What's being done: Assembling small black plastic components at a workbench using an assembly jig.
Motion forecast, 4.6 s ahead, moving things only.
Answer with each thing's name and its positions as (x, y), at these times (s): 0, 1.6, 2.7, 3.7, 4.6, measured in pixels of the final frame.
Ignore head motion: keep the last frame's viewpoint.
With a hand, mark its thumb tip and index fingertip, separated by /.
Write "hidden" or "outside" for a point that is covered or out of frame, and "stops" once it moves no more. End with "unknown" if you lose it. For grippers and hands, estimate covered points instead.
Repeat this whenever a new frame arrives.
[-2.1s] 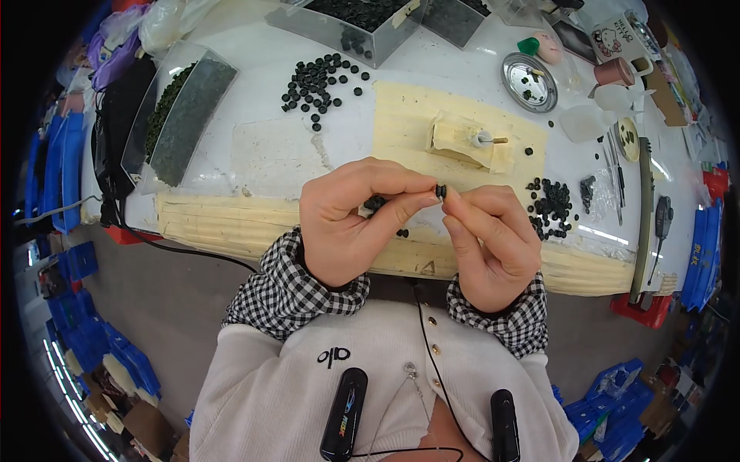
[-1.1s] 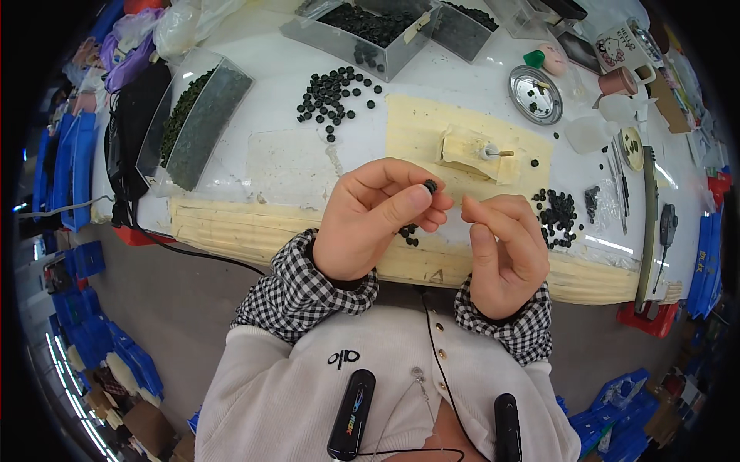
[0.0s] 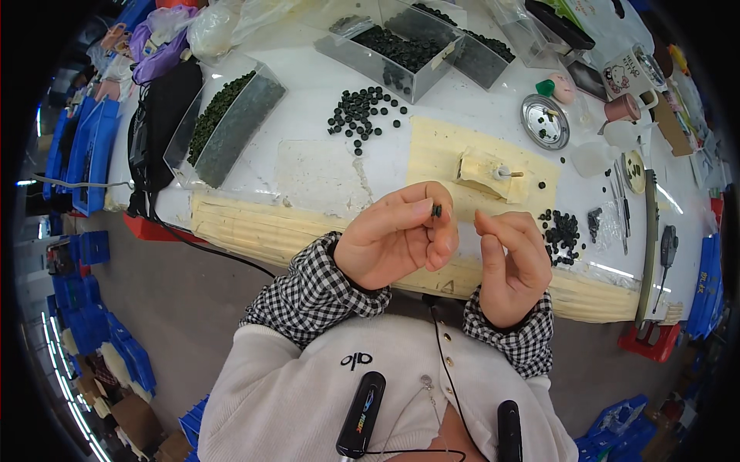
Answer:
small round black plastic assembly: (437, 210) (434, 213) (463, 219) (461, 219) (447, 209)
left hand: (423, 196)/(438, 216) (421, 202)/(438, 221) (445, 237)/(453, 214) (447, 235)/(453, 208) (425, 207)/(448, 200)

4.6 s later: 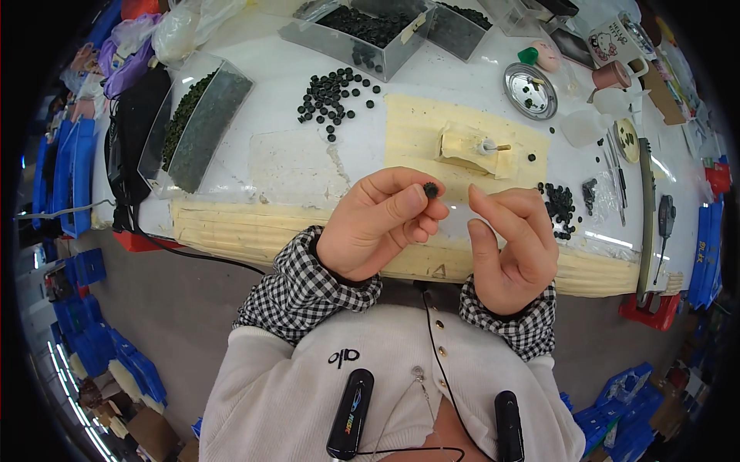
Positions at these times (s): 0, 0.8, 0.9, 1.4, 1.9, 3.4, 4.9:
left hand: (406, 190)/(431, 181) (401, 183)/(432, 181) (401, 183)/(432, 181) (402, 183)/(431, 179) (426, 205)/(429, 179) (433, 215)/(424, 190) (425, 209)/(423, 184)
right hand: (468, 220)/(474, 189) (455, 226)/(456, 202) (454, 225)/(456, 202) (455, 226)/(456, 202) (454, 222)/(452, 197) (456, 219)/(444, 186) (453, 222)/(448, 187)

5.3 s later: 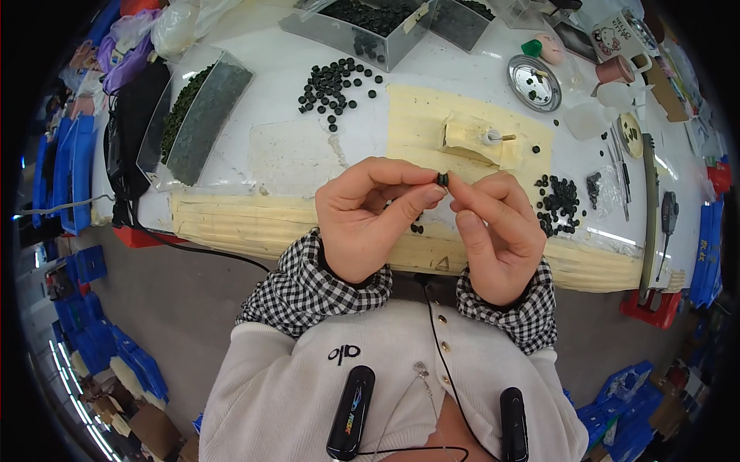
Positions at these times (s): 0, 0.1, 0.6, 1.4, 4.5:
small round black plastic assembly: (443, 180) (442, 180) (442, 181) (458, 177) (454, 182)
left hand: (427, 200)/(425, 174) (427, 199)/(425, 173) (427, 200)/(424, 174) (441, 194)/(443, 169) (437, 196)/(442, 173)
right hand: (456, 214)/(450, 178) (457, 215)/(449, 178) (455, 215)/(450, 179) (467, 214)/(467, 176) unknown

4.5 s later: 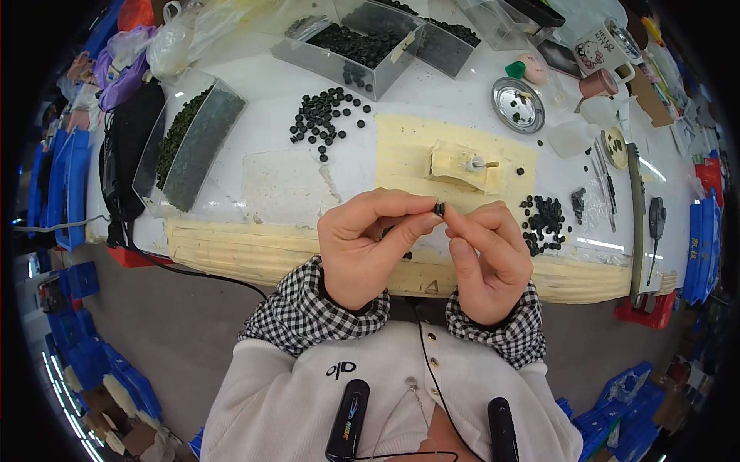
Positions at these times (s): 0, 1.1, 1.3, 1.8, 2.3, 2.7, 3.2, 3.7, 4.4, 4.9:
small round black plastic assembly: (439, 209) (436, 217) (436, 216) (436, 222) (436, 224) (437, 226) (436, 226) (436, 206) (443, 201) (440, 200)
left hand: (423, 223)/(428, 201) (432, 230)/(422, 208) (433, 232)/(427, 208) (429, 236)/(420, 222) (433, 238)/(419, 220) unknown

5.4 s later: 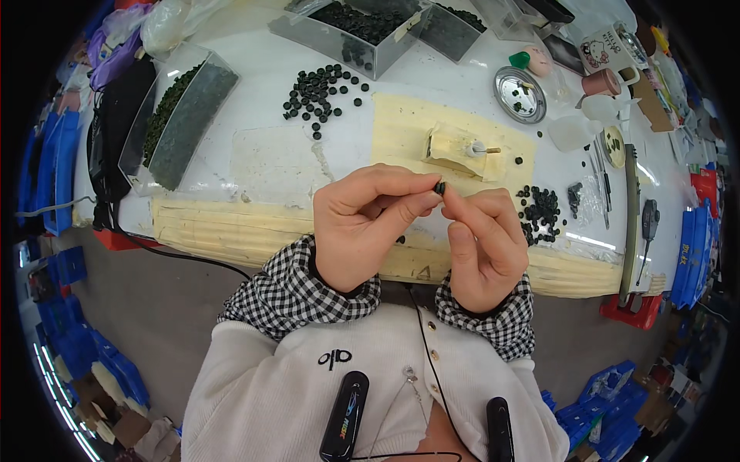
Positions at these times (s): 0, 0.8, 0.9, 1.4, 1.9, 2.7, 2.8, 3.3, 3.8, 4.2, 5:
small round black plastic assembly: (439, 188) (440, 190) (440, 190) (438, 192) (438, 192) (439, 197) (440, 199) (437, 204) (438, 205) (438, 205) (442, 190)

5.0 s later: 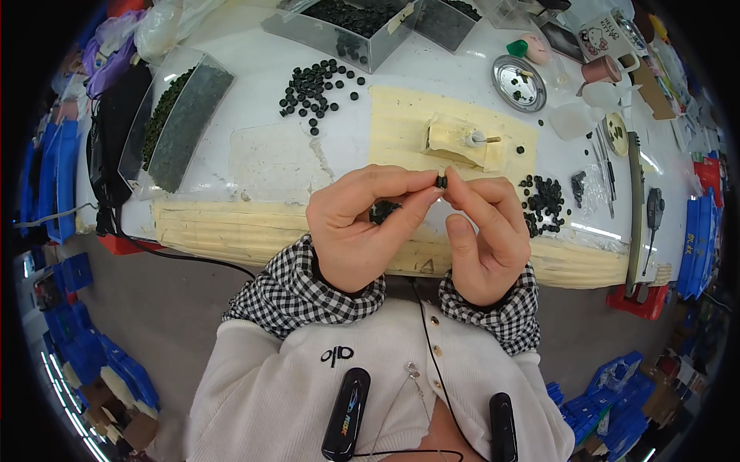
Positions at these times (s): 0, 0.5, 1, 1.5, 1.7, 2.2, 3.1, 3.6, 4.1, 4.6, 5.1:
small round black plastic assembly: (442, 181) (440, 182) (438, 182) (439, 182) (440, 183) (440, 187) (442, 186) (442, 184) (434, 186) (414, 173) (414, 172)
small black plastic cap: (520, 149) (520, 149) (520, 149) (520, 149) (520, 149) (520, 149) (520, 149) (520, 149) (520, 149) (520, 149) (530, 170)
left hand: (425, 200)/(426, 176) (424, 197)/(425, 171) (420, 195)/(427, 171) (423, 197)/(428, 172) (423, 195)/(427, 173) (423, 198)/(434, 176) (426, 198)/(432, 173) (426, 197)/(432, 172) (424, 203)/(425, 173) (407, 180)/(413, 163) (408, 186)/(416, 164)
right hand: (445, 215)/(450, 173) (443, 218)/(444, 174) (450, 213)/(445, 178) (448, 214)/(446, 179) (449, 215)/(448, 182) (450, 216)/(448, 183) (448, 217)/(449, 184) (446, 218)/(449, 183) (451, 219)/(450, 188) (540, 171)/(550, 159) (526, 186)/(532, 169)

